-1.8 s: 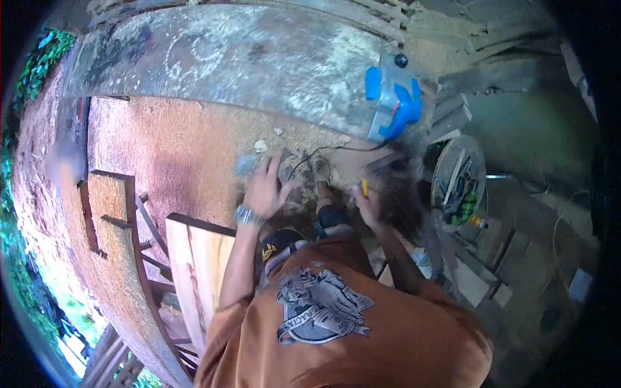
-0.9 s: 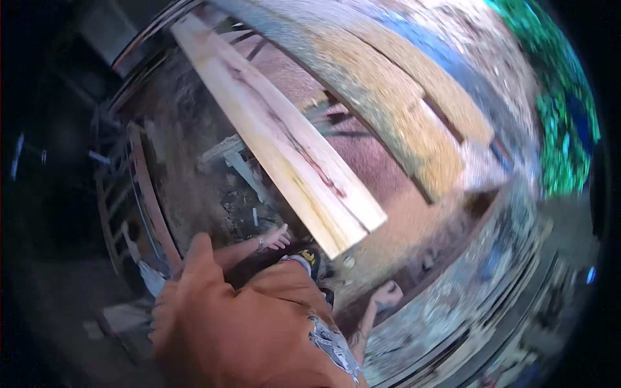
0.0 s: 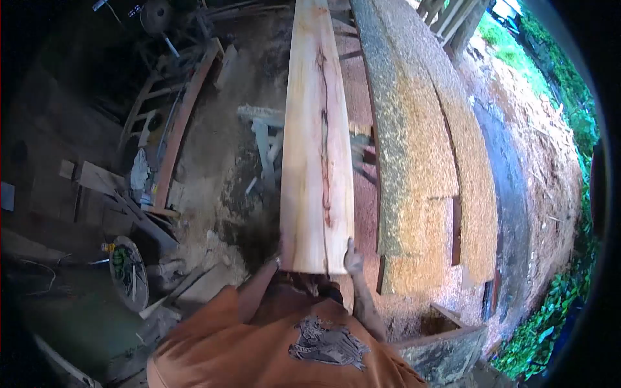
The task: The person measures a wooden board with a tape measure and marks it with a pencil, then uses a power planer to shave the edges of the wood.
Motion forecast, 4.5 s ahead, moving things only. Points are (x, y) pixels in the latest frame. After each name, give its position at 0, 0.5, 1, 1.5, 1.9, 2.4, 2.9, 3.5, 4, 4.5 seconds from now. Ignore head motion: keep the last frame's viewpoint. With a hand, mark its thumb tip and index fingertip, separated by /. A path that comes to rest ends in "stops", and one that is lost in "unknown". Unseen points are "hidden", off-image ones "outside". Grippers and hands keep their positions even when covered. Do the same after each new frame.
long wooden board: (318, 145) (304, 145) (305, 138) (328, 133) (324, 135) (321, 122) (322, 137) (311, 144) stops
left hand: (285, 231)/(296, 233) (222, 285)/(234, 288) (198, 274)/(209, 276) (229, 275)/(236, 276) (233, 272)/(239, 273) (264, 255)/(268, 254) (281, 244)/(284, 242) (232, 229)/(230, 235) (251, 204)/(259, 205) (225, 223)/(225, 223)
right hand: (350, 241)/(349, 253) (324, 278)/(324, 285) (314, 281)/(315, 288) (343, 283)/(338, 291) (335, 289)/(338, 300) (279, 261)/(300, 276) (270, 237)/(290, 238) (325, 331)/(325, 332) (200, 364)/(199, 364) (216, 348)/(213, 347)

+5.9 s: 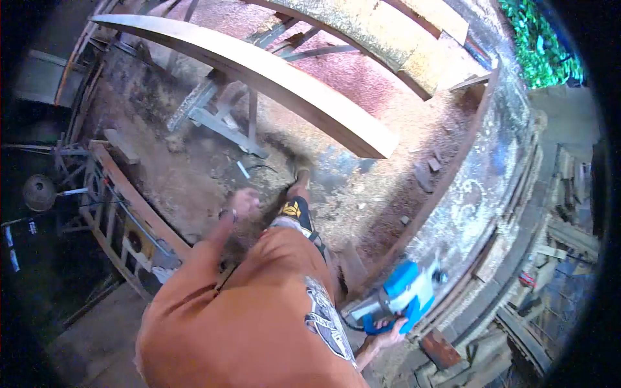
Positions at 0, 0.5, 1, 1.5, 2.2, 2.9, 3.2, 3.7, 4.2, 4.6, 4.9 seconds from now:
blue and silver power planer: (400, 296) (359, 110) (298, 69) (201, 32) (129, 23) (124, 24) (203, 43) (247, 54) (138, 29) (115, 28) (118, 24)
left hand: (257, 198)/(258, 194) (255, 138)/(257, 139) (262, 193)/(263, 188) (195, 115)/(195, 111) (191, 93)/(187, 96) (194, 95)/(189, 96) (187, 90)/(186, 96) (188, 91)/(186, 95) (197, 97)/(196, 101) (190, 93)/(188, 96) (189, 96)/(188, 99)
right hand: (407, 318)/(400, 313) (410, 178)/(410, 178) (353, 115)/(367, 120) (247, 55)/(262, 58) (156, 24)/(169, 26) (132, 16)/(140, 16) (229, 57)/(257, 62) (276, 76)/(309, 85) (174, 26)/(189, 29) (138, 19)/(145, 19) (122, 17)/(133, 16)

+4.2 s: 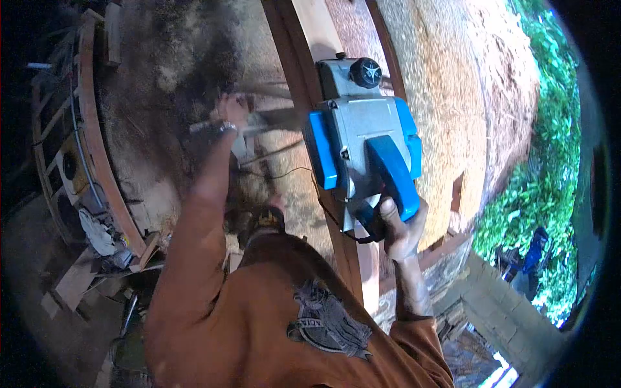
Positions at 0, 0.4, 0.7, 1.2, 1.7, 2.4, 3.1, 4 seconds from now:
blue and silver power planer: (364, 141) outside outside outside (380, 280) (367, 148) outside (394, 155)
right hand: (385, 197)/(381, 198) (337, 2)/(346, 26) outside outside (384, 325)/(384, 320) (387, 203)/(383, 208) outside (406, 224)/(406, 203)

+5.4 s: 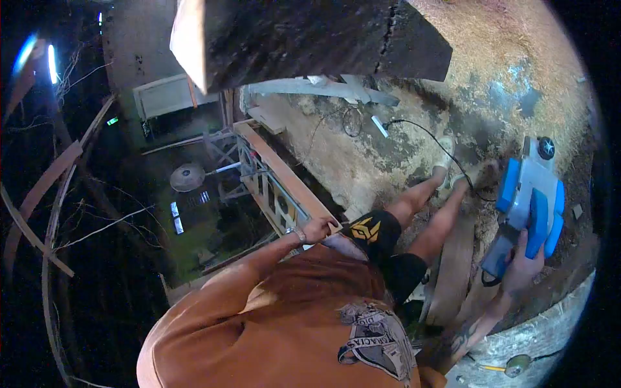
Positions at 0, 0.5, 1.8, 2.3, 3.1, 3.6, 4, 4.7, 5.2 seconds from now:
blue and silver power planer: (531, 202) (532, 203) hidden (40, 139) (117, 76) (148, 56) (120, 70) (42, 137) (105, 80)
left hand: (328, 232)/(334, 227) (335, 230)/(342, 226) (339, 209)/(342, 198) (336, 246)/(335, 233) (333, 182)/(336, 182) (302, 159)/(306, 154) (301, 180)/(305, 178) (344, 193)/(347, 181) (328, 206)/(337, 203)

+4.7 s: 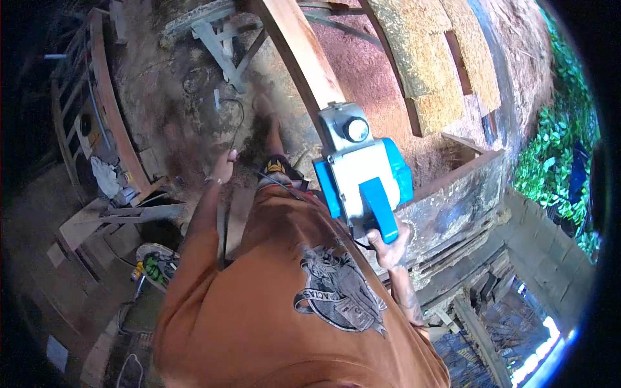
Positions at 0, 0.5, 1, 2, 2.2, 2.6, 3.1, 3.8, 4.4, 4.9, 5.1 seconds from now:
blue and silver power planer: (362, 177) (321, 73) outside hidden hidden hidden (323, 61) (362, 188) (363, 157) (331, 72) (306, 33)
left hand: (230, 157)/(231, 149) (217, 162)/(216, 160) (202, 122)/(201, 114) (178, 87)/(182, 86) (171, 66)/(175, 68) (146, 74)/(152, 77) (170, 90)/(171, 87) (228, 130)/(223, 134) (217, 144)/(216, 147) (191, 102)/(191, 110) (178, 87)/(177, 89)
right hand: (368, 229)/(376, 223) (329, 116)/(343, 118) outside unknown

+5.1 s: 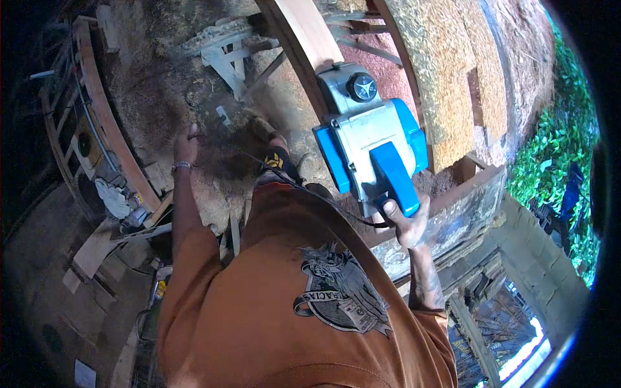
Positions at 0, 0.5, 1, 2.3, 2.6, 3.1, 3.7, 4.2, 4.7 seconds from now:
blue and silver power planer: (369, 144) (323, 37) outside hidden hidden hidden hidden hidden hidden
left hand: (194, 129)/(192, 128) (166, 70)/(165, 76) (129, 14)/(128, 20) (73, 32)/(76, 41) (107, 28)/(108, 28) (119, 32)/(122, 30) (121, 3)/(123, 5) outside outside
right hand: (383, 202)/(387, 199) (345, 79)/(355, 97) outside unknown

